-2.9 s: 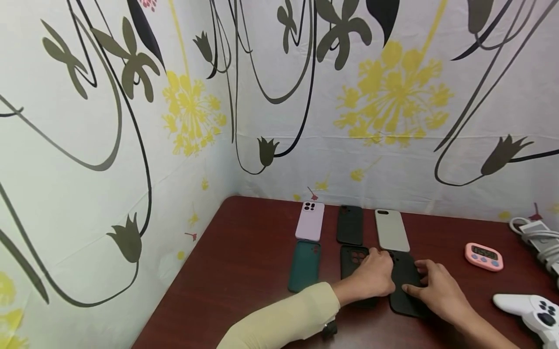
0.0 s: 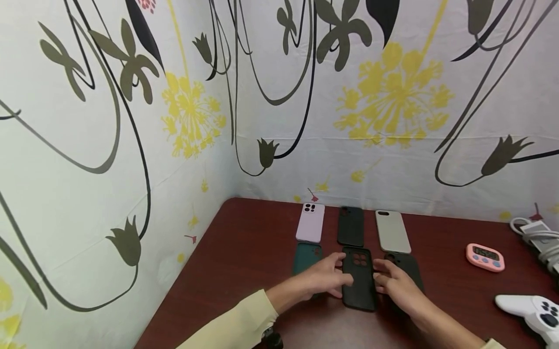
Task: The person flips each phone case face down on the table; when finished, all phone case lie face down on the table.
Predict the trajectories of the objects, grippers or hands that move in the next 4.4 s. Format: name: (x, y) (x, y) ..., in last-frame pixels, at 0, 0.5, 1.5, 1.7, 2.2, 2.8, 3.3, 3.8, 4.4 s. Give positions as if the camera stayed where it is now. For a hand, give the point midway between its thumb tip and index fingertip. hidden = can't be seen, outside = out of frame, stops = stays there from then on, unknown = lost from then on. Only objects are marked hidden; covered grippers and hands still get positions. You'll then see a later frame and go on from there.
dark phone case with cartoon print: (358, 278) (359, 280) (361, 277) (360, 276) (355, 274) (347, 274) (341, 274) (346, 271) (349, 273)
left hand: (354, 268) (356, 266) (364, 262) (364, 262) (359, 262) (351, 262) (345, 261) (341, 262) (344, 266)
right hand: (379, 265) (381, 265) (390, 257) (386, 255) (378, 255) (361, 258) (354, 263) (358, 264) (364, 266)

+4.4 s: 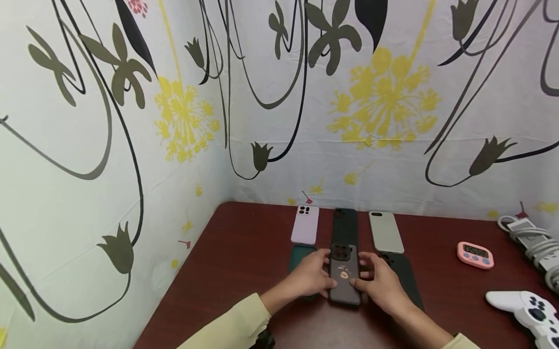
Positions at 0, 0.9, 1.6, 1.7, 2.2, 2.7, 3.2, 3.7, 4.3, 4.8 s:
left hand: (339, 267) (339, 267) (340, 269) (340, 269) (329, 256) (298, 252) (294, 261) (299, 263) (302, 262) (304, 259)
right hand: (359, 267) (360, 270) (360, 271) (361, 270) (358, 259) (331, 263) (317, 269) (316, 271) (316, 269) (323, 262)

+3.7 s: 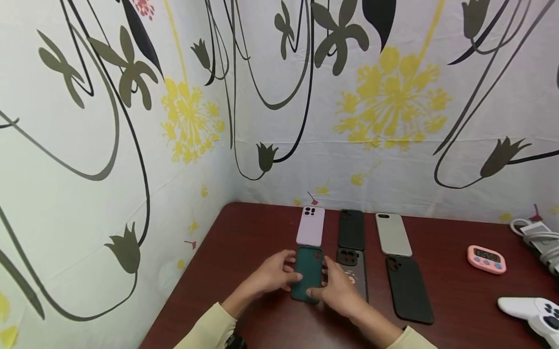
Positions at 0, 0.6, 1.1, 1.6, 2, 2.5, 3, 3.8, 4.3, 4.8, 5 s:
left hand: (304, 264) (307, 264) (310, 261) (319, 261) (325, 263) (321, 263) (316, 262) (307, 257) (301, 256) (299, 264) (299, 264)
right hand: (321, 273) (321, 271) (328, 265) (340, 259) (339, 254) (336, 255) (326, 264) (318, 260) (321, 259) (319, 264) (318, 265)

